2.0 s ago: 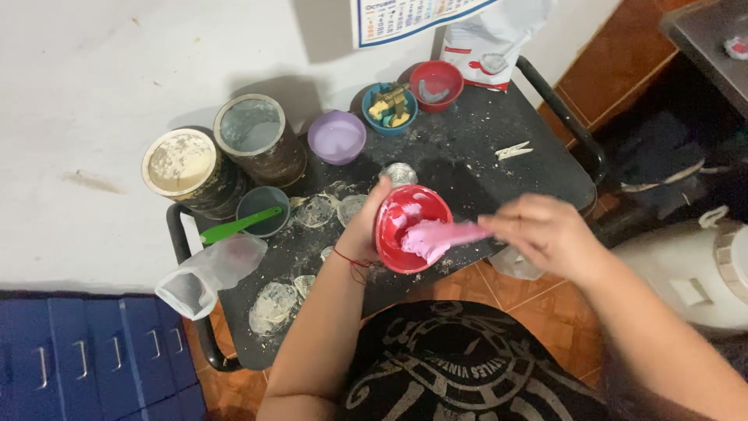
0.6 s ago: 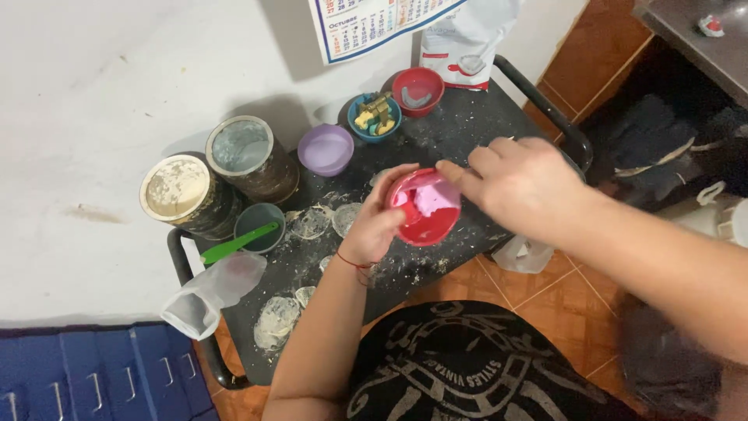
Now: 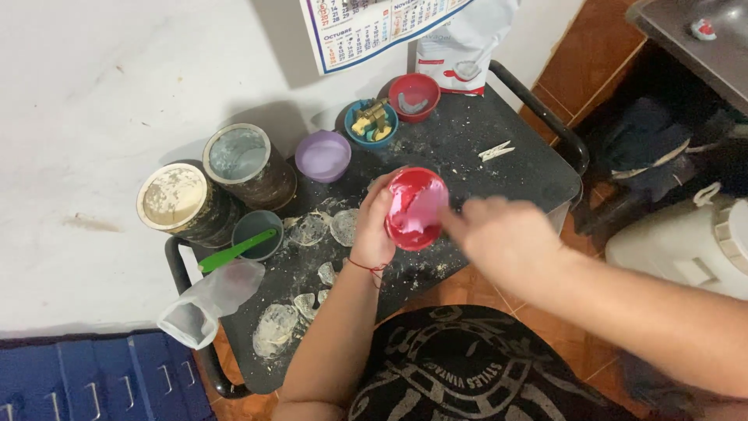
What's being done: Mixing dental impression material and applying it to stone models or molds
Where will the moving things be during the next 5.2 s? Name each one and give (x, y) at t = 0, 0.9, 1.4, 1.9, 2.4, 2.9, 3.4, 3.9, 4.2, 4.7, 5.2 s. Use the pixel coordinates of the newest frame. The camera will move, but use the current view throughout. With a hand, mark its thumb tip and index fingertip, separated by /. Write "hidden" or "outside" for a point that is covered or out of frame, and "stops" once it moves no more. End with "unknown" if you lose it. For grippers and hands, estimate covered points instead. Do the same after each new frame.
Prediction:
red mixing bowl: (416, 208) (432, 211) (402, 218) (412, 236) stops
pink spatula: (428, 207) (441, 195) (425, 240) (491, 230) (479, 224) (464, 218) (457, 229) (464, 201) (476, 198) (471, 195) (463, 212)
perforated metal impression tray: (306, 305) (306, 305) (306, 305) (306, 305) (306, 305) (306, 305) (304, 271) (418, 228) (426, 220) (406, 210) (407, 206)
left hand: (390, 190)/(402, 173) (431, 200)/(427, 173) (391, 218)/(392, 180) (396, 226)/(405, 212) (391, 262)/(393, 248) (311, 307)/(295, 314) (318, 288)/(314, 280) (412, 246)/(412, 229) (452, 252)/(407, 190) (440, 236)/(397, 183) (448, 235)/(407, 177)
right hand: (464, 223)/(451, 213) (477, 185)/(471, 180) (436, 255)/(430, 243) (501, 248)/(480, 239) (491, 245)/(473, 232) (474, 238)/(459, 226) (463, 249)/(455, 248) (450, 230)/(456, 227) (457, 222)/(465, 223) (484, 210)/(472, 196) (476, 231)/(469, 202)

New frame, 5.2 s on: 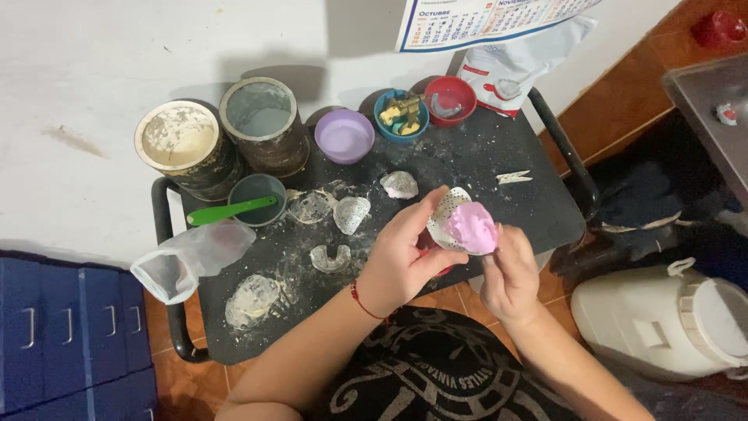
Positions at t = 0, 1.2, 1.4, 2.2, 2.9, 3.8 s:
pink spatula: (482, 234) (465, 215) (462, 211) (466, 214) (494, 206) (453, 228)
perforated metal impression tray: (451, 220) (446, 210) (446, 220) (439, 239) (422, 228) (402, 219)
left hand: (470, 256)/(444, 186) (452, 250)/(435, 182) (452, 256)/(437, 187) (454, 283)/(435, 197) (427, 248)/(409, 191) (424, 255)/(393, 184)
right hand: (489, 255)/(492, 226) (525, 212)/(494, 199) (517, 210)/(489, 198) (492, 226)/(479, 208) (531, 218)/(511, 201) (487, 246)/(473, 229)

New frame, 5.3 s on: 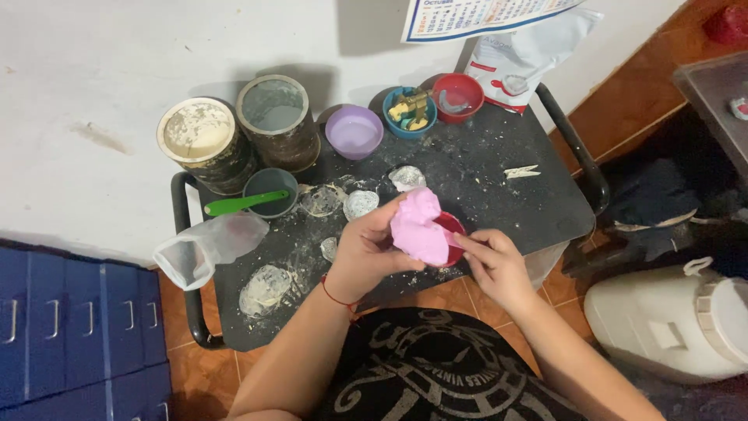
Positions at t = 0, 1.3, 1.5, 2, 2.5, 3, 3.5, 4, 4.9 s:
pink spatula: (450, 239) (472, 239) (454, 242) (456, 246) (457, 246) (450, 246) stops
perforated metal impression tray: (418, 228) (556, 219) (578, 219) (534, 221) (539, 226) (533, 225) (528, 225) (596, 226) (645, 242)
left hand: (427, 269)/(413, 193) (465, 252)/(473, 218) (428, 251)/(433, 241) (434, 254)/(425, 259) (436, 262)/(424, 262) (426, 258)/(410, 266) (416, 254)/(405, 260) (435, 168)/(428, 181) (497, 86)/(487, 91)
right hand: (466, 253)/(457, 238) (564, 272)/(618, 175) (606, 261)/(620, 181) (564, 250)/(562, 186) (578, 256)/(567, 191) (570, 251)/(560, 193) (566, 250)/(549, 190) (641, 259)/(606, 195) (692, 267)/(657, 214)

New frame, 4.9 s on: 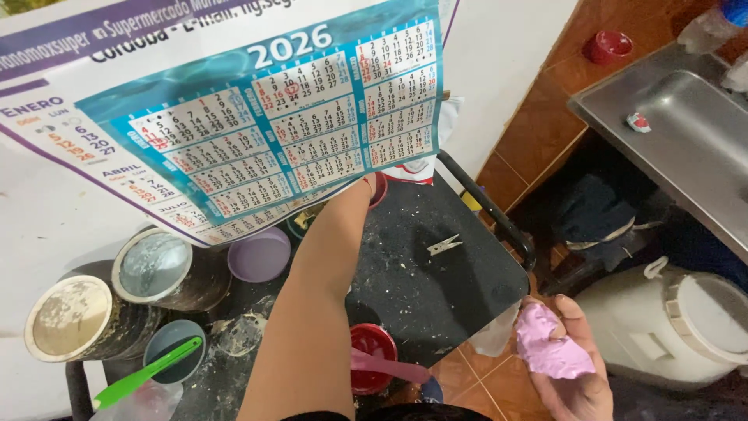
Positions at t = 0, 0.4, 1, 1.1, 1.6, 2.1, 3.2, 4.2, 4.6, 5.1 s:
perforated metal impression tray: (549, 343) (546, 348) (549, 354) (551, 353) (517, 319) (358, 348) (318, 380) (348, 355) (347, 344) (355, 390)
gray dental stone model: (363, 190) (363, 190) (366, 187) (367, 186) (371, 182) (351, 310) (341, 331) (342, 320) (343, 305) hidden
left hand: (393, 170)/(385, 176) (376, 199)/(370, 203) (393, 173)/(386, 181) (395, 171)/(389, 178) (373, 182)/(372, 186) (339, 319)/(349, 288) (327, 348)/(327, 319) (346, 377)/(343, 326) (349, 377)/(340, 332) (336, 398)/(330, 322)
right hand: (593, 380)/(557, 299) (590, 387)/(554, 303) (592, 396)/(556, 308) (594, 396)/(560, 308) (532, 348)/(531, 288) (355, 400)/(352, 320) (333, 418)/(314, 370) (347, 411)/(341, 376) outside/(347, 336) outside/(373, 401)

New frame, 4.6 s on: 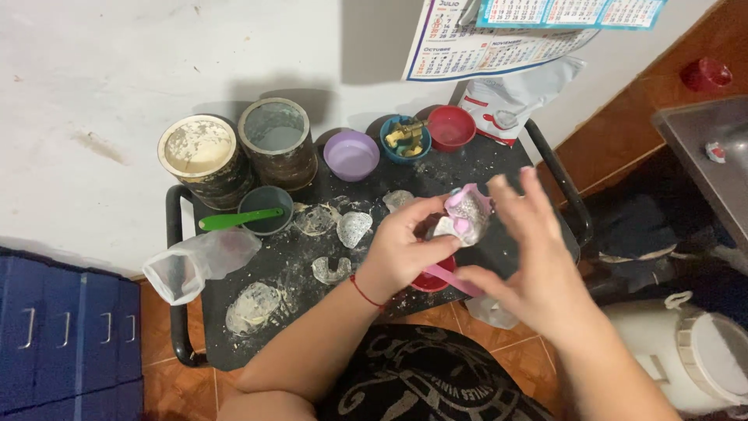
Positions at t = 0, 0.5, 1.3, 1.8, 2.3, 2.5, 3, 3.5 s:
perforated metal impression tray: (463, 218) (469, 248) (488, 245) (461, 215) (444, 219) (456, 237) (455, 220) (457, 212)
gray dental stone model: (453, 195) hidden hidden (468, 233) (447, 228) (462, 248) (459, 229) (458, 222)
left hand: (457, 244)/(458, 208) (452, 250)/(449, 198) (486, 262)/(487, 222) (458, 246)/(438, 196) (462, 251)/(454, 206) (458, 256)/(471, 224) (467, 249)/(473, 200) (465, 239)/(465, 197)
right hand: (462, 276)/(495, 189) (482, 281)/(499, 247) (485, 263)/(493, 236) (490, 261)/(539, 192) (478, 269)/(524, 211) (480, 275)/(540, 215) (480, 288)/(537, 266) (481, 281)/(520, 273)

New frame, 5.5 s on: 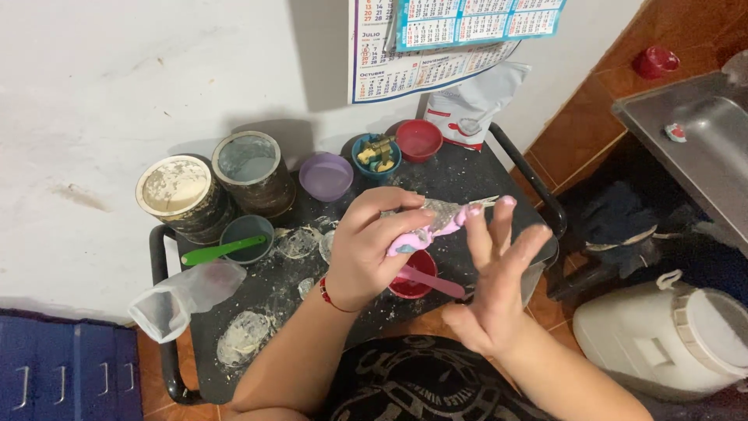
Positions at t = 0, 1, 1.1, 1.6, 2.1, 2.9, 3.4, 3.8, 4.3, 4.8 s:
perforated metal impression tray: (432, 221) (431, 223) (431, 222) (423, 221) (421, 218) (419, 211) (417, 201) (419, 206) (374, 205) (423, 223)
gray dental stone model: (407, 249) (404, 247) (402, 248) (392, 240) (405, 234) (407, 227) (407, 215) (414, 217) (379, 217) hidden
left hand: (412, 225)/(429, 214) (402, 232)/(426, 217) (405, 231)/(424, 215) (414, 228)/(415, 207) (427, 234)/(414, 199) (418, 223)/(409, 191) (411, 217)/(403, 179) (414, 221)/(413, 175) (369, 219)/(368, 198) (409, 220)/(427, 215)
right hand: (452, 311)/(536, 228) (485, 291)/(558, 230) (472, 294)/(542, 228) (484, 293)/(548, 215) (448, 340)/(509, 246) (414, 310)/(476, 255) (406, 282)/(442, 236) (453, 270)/(499, 216) (464, 252)/(498, 200) (480, 277)/(499, 241)

